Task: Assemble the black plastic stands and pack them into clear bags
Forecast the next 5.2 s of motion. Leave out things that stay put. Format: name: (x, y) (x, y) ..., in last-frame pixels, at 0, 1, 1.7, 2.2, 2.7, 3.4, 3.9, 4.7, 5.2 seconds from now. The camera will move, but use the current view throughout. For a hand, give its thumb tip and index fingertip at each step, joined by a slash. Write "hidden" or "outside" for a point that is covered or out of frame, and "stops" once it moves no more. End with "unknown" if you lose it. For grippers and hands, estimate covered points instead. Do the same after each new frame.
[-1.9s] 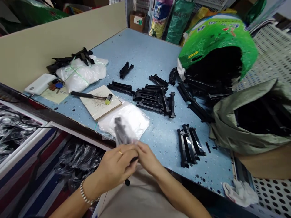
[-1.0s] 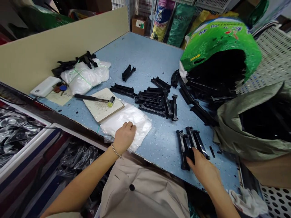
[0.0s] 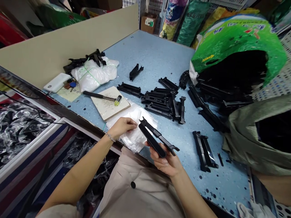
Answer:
black plastic stand: (156, 137) (156, 141) (153, 142) (152, 146) (145, 135) hidden hidden hidden hidden
black plastic stand: (205, 151) (205, 151) (205, 151) (205, 151) (205, 151) (203, 151) (175, 150) (151, 138) (103, 158)
clear plastic bag: hidden hidden hidden (134, 129) (142, 130) hidden hidden hidden hidden
clear plastic bag: hidden hidden hidden hidden hidden hidden hidden (137, 134) (104, 150)
left hand: (139, 127)/(135, 128) (136, 125)/(132, 123) (135, 130)/(133, 126) (128, 127)/(132, 126) (138, 150)/(151, 136) (115, 143)/(114, 143) (139, 127)/(134, 129) (133, 136)/(145, 127) (106, 172)/(112, 164)
right hand: (160, 145)/(148, 146) (158, 147)/(150, 149) (155, 149)/(148, 151) (152, 152)/(149, 156) (147, 140)/(145, 143) (207, 154)/(209, 149) (174, 154)/(169, 153) (148, 139)/(144, 144) (162, 140)/(159, 132)

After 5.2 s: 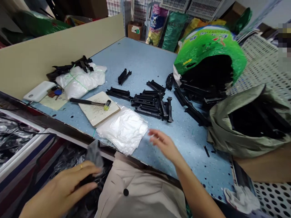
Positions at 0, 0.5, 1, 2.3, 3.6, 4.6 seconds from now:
black plastic stand: (169, 110) (171, 124) (175, 148) (180, 157) stops
black plastic stand: (162, 107) (162, 107) (162, 107) (166, 129) (178, 154) (178, 154)
black plastic stand: (148, 111) (148, 111) (148, 111) (148, 111) (153, 120) (160, 144)
left hand: (98, 178)/(104, 169) (143, 147)/(145, 141) (174, 138)/(174, 144) (171, 127)/(167, 123) unknown

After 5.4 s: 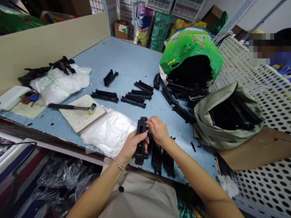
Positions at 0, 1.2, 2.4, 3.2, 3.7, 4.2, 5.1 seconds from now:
black plastic stand: (141, 140) (151, 137) stops
black plastic stand: (133, 101) (137, 123) (141, 138) (137, 137) (133, 136) (137, 136) (119, 136)
left hand: (147, 134)/(147, 136) (139, 120)/(138, 116) (141, 132)/(138, 125) (128, 127)/(132, 124) (138, 137)/(135, 129) (120, 130)/(118, 129) (110, 126)/(104, 125)
right hand: (149, 122)/(149, 127) (147, 129)/(146, 125) (162, 119)/(160, 119) (151, 148)/(143, 145) (135, 153)/(138, 149) (141, 150)/(138, 148) (127, 146)/(125, 150)

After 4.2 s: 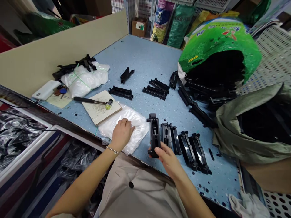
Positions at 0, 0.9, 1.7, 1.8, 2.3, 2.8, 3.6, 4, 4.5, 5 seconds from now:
black plastic stand: (166, 136) (166, 136) (166, 136) (166, 136) (166, 136) (166, 136) (166, 136) (159, 139) (151, 138) (149, 139)
black plastic stand: (154, 135) (140, 133) (138, 135) (140, 133) (139, 137) (130, 132) (76, 172) hidden hidden hidden
clear plastic bag: hidden hidden hidden hidden (126, 129) (127, 129) (78, 172) hidden hidden hidden
left hand: (134, 127)/(132, 125) (125, 121)/(120, 120) (119, 121)/(122, 120) (126, 123)/(126, 123) (117, 123)/(124, 120) (119, 136)/(128, 121) (75, 167)/(78, 164) (122, 140)/(121, 138) (127, 127)/(124, 130) (128, 126)/(125, 129)
right hand: (155, 149)/(151, 146) (141, 143)/(139, 146) (141, 148)/(142, 146) (143, 147)/(143, 143) (141, 150)/(145, 146) (134, 136)/(132, 143) (154, 142)/(150, 136) (170, 134)/(158, 129) (161, 134)/(150, 127) (153, 146)/(145, 146)

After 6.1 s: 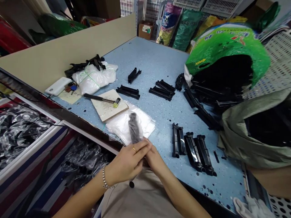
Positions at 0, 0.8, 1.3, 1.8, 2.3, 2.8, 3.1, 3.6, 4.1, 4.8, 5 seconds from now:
black plastic stand: (193, 151) (193, 151) (193, 151) (193, 151) (193, 151) (193, 151) (193, 151) (193, 151) (193, 151) (193, 151) (192, 145)
black plastic stand: (178, 140) (174, 138) (156, 138) (150, 137) (148, 139) (148, 139) (147, 139) (148, 136) (141, 136) (120, 157) (102, 170)
clear plastic bag: hidden hidden hidden hidden hidden hidden hidden (133, 129) (137, 132) (117, 151) (101, 165)
left hand: (140, 159)/(153, 147) (137, 132)/(137, 131) (136, 125)/(130, 126) (130, 125)/(128, 124) (134, 128)/(132, 126) (134, 128)/(131, 125) (126, 121)/(129, 122) (127, 126)/(134, 117) (132, 141)/(142, 126) (116, 178)/(124, 170) (100, 173)/(104, 173)
right hand: (141, 145)/(136, 140) (178, 144)/(179, 141) (159, 145)/(154, 147) (151, 144)/(147, 144) (151, 146)/(148, 148) (155, 143)/(154, 139) (155, 142)/(153, 136) (150, 141)/(145, 143) (144, 140)/(142, 139) (154, 157)/(148, 148) (186, 141)/(187, 134)

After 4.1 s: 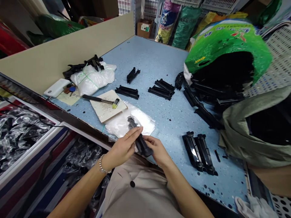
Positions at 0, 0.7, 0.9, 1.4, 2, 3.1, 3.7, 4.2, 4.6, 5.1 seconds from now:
black plastic stand: (206, 154) (206, 154) (206, 154) (206, 154) (206, 154) (206, 154) (206, 154) (206, 154) (206, 154) (176, 143)
black plastic stand: (193, 151) (193, 151) (192, 146) (165, 142) (148, 142) (156, 139) (150, 141) (143, 136) (110, 168) hidden
black plastic stand: (140, 138) (116, 159) (101, 171) hidden hidden hidden hidden hidden hidden hidden
clear plastic bag: (137, 133) (117, 153) (101, 166) hidden hidden hidden hidden hidden hidden hidden
clear plastic bag: hidden hidden hidden hidden hidden hidden (135, 129) (142, 133) (105, 161) hidden
left hand: (131, 143)/(141, 127) (115, 180)/(124, 172) (100, 175)/(104, 174) (136, 131)/(135, 134) (134, 129)/(131, 127) (134, 131)/(131, 130) (129, 129)/(132, 130) (147, 158)/(159, 145) (109, 174)/(115, 167) (137, 131)/(137, 131)
right hand: (144, 141)/(142, 140) (154, 158)/(148, 149) (186, 141)/(187, 134) (170, 152)/(168, 151) (152, 149)/(146, 150) (159, 146)/(150, 144) (155, 146)/(146, 148) unknown

